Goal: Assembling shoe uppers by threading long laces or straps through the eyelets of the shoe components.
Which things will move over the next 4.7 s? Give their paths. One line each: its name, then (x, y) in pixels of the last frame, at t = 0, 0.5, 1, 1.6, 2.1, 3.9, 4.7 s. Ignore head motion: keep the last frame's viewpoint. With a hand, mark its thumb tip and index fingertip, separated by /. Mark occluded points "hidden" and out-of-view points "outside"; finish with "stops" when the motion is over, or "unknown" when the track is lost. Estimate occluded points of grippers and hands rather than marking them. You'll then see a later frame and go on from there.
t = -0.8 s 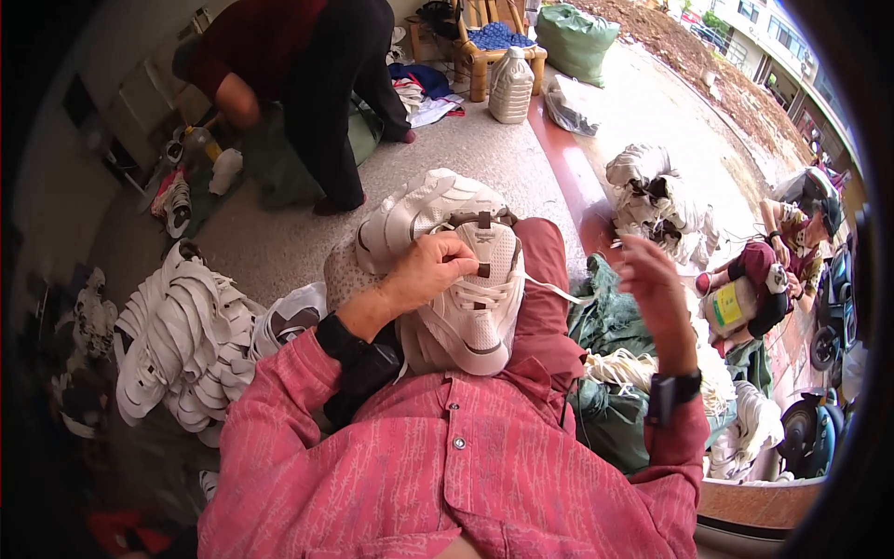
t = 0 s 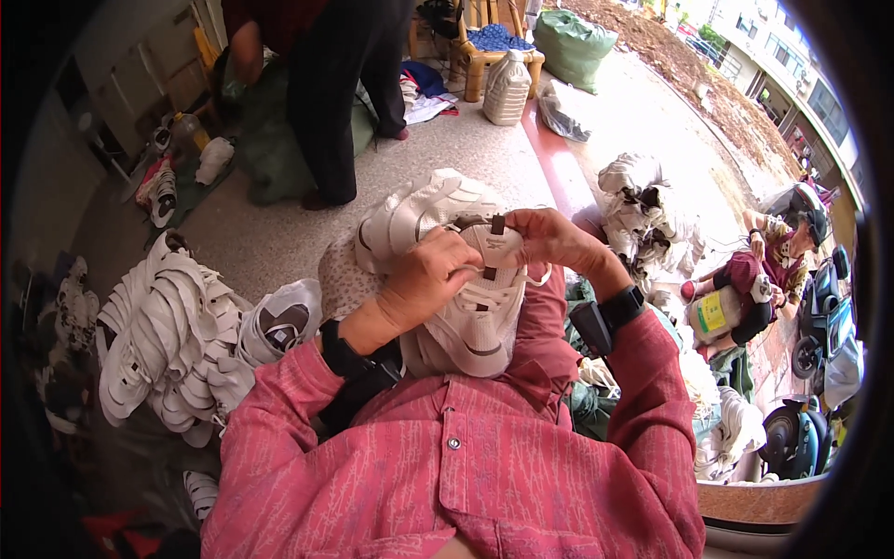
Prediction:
white shoelace: (506, 279) (506, 278) (523, 276) (518, 258) (540, 280) (510, 270) (512, 279)
left hand: (471, 273)/(473, 262) (480, 272)/(478, 265) (479, 282)/(495, 245) (486, 248)/(494, 237) (471, 284)/(492, 257) (461, 281)/(456, 274) (472, 275)/(482, 227)
right hand: (506, 255)/(492, 238) (507, 268)/(482, 242) (525, 266)/(524, 252) (625, 236)/(626, 230) (640, 258)/(636, 257) (526, 289)/(528, 284) (510, 297)/(508, 284)

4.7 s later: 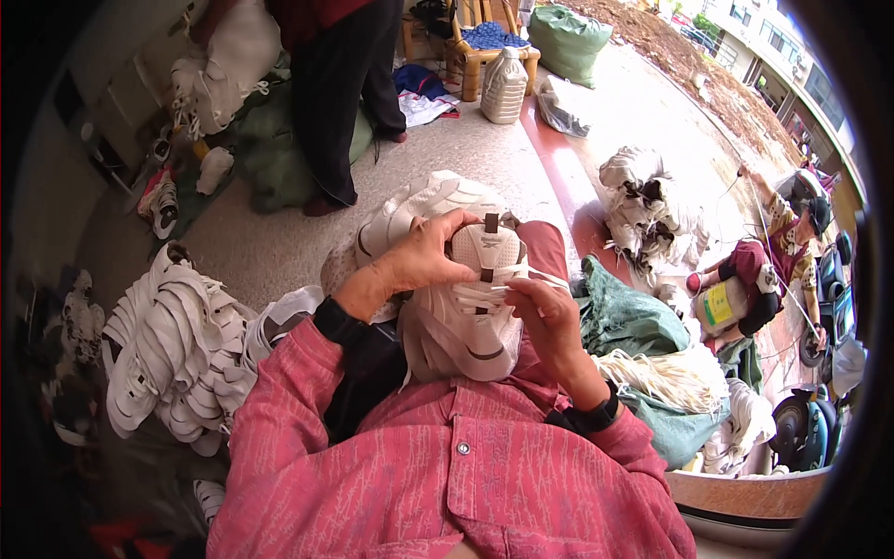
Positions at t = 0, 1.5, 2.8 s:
white shoelace: (514, 279) (480, 295) (462, 265)
left hand: (474, 276)/(482, 227) (470, 282)/(484, 237) (311, 226)/(311, 226)
right hand: (513, 298)/(511, 284) (500, 278)/(499, 272) (521, 291)/(525, 275)

